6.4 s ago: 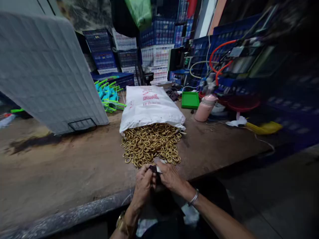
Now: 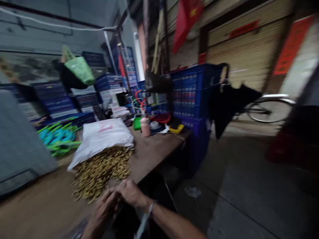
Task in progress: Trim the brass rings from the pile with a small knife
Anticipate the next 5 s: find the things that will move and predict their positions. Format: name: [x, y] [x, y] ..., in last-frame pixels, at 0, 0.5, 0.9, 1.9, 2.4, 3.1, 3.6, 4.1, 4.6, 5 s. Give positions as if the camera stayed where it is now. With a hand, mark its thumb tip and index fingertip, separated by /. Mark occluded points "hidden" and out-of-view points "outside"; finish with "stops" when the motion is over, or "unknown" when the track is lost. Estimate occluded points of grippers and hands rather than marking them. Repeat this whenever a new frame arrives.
small knife with white-wrapped handle: hidden [108, 186] [108, 188] [111, 201] [108, 189] [112, 189] [112, 198] [114, 188] [110, 191] [111, 201]
left hand: [119, 190]/[121, 193] [103, 197]/[106, 201] [101, 198]/[103, 202] [102, 198]/[102, 204] [122, 220]/[121, 229] [118, 219]/[119, 232] [101, 196]/[105, 201] [104, 196]/[104, 203] [102, 197]/[106, 206] [100, 196]/[103, 204]
right hand: [112, 189]/[111, 201] [102, 192]/[106, 196] [101, 193]/[105, 198] [118, 202]/[112, 203] [111, 189]/[111, 188] [114, 191]/[113, 191] [115, 199]/[112, 199] [109, 190]/[111, 196] [105, 193]/[107, 200] [114, 202]/[111, 205]

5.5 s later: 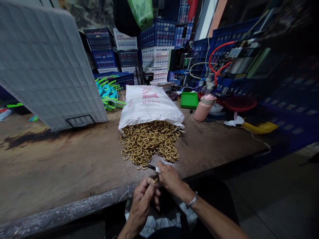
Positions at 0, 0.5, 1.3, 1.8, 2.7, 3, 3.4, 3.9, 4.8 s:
small knife with white-wrapped handle: [155, 169] [146, 159] [161, 164] [160, 164] [154, 166] [150, 161] [154, 159] [164, 160] [162, 162]
brass ring: [155, 181] [144, 180] hidden hidden hidden hidden hidden hidden hidden
left hand: [154, 181]/[155, 189] [142, 177]/[146, 176] [153, 172]/[156, 175] [154, 171]/[155, 180] [153, 177]/[153, 186] [147, 177]/[154, 186] [144, 174]/[146, 174] [155, 170]/[155, 166] [154, 169]/[154, 173]
right hand: [161, 173]/[157, 171] [150, 162]/[149, 160] [157, 170]/[159, 173] [155, 167]/[156, 172] [159, 170]/[156, 168] [152, 163]/[151, 161] [158, 163]/[156, 161] [158, 167]/[159, 167] [156, 164]/[158, 169]

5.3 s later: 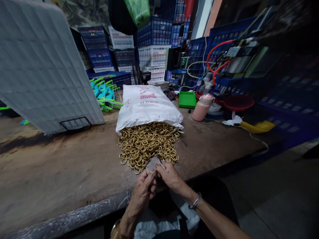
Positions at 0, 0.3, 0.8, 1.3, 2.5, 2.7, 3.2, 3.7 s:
small knife with white-wrapped handle: [162, 165] [157, 173] [154, 169] [134, 158] [163, 158] [162, 160] [160, 164] [156, 172]
left hand: [153, 172]/[153, 178] [151, 172]/[152, 176] [151, 175]/[150, 181] [134, 177]/[138, 178] [155, 177]/[157, 169] [155, 173]/[159, 171] [157, 170]/[157, 175] [154, 169]/[154, 177]
right hand: [157, 165]/[159, 172] [160, 176]/[156, 176] [160, 177]/[156, 176] [142, 160]/[137, 157] [156, 165]/[160, 167] [156, 165]/[159, 168] [154, 165]/[157, 171] [160, 174]/[157, 174]

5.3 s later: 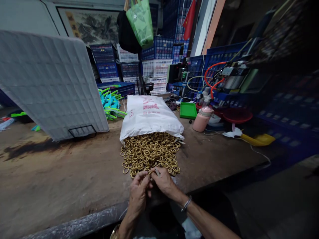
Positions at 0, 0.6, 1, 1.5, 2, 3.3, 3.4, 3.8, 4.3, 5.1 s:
small knife with white-wrapped handle: [157, 171] [157, 174] [154, 178] [151, 178] [151, 179] [157, 176] [156, 176] [157, 172] [157, 174] [155, 177]
brass ring: [151, 173] [150, 176] [150, 179] [149, 181] [149, 182] hidden hidden hidden hidden hidden
left hand: [149, 176]/[147, 174] [150, 177]/[150, 182] [148, 177]/[148, 181] [148, 178]/[148, 183] [149, 180]/[148, 185] [150, 177]/[150, 179] [150, 176]/[150, 181] [150, 177]/[151, 179] [149, 178]/[150, 184] [150, 182]/[149, 188]
right hand: [152, 173]/[150, 177] [150, 173]/[152, 181] [156, 179]/[154, 183] [159, 183]/[153, 181] [158, 185]/[153, 183] [156, 178]/[153, 177] [154, 178]/[152, 178] [152, 171]/[154, 179] [151, 175]/[153, 179] [162, 183]/[156, 179]

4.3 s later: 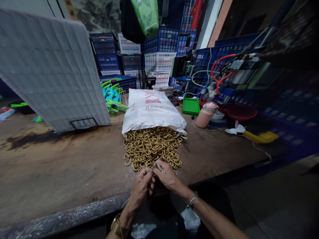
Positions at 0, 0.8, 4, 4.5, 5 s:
right hand: [154, 167]/[155, 171] [163, 175]/[158, 171] unknown

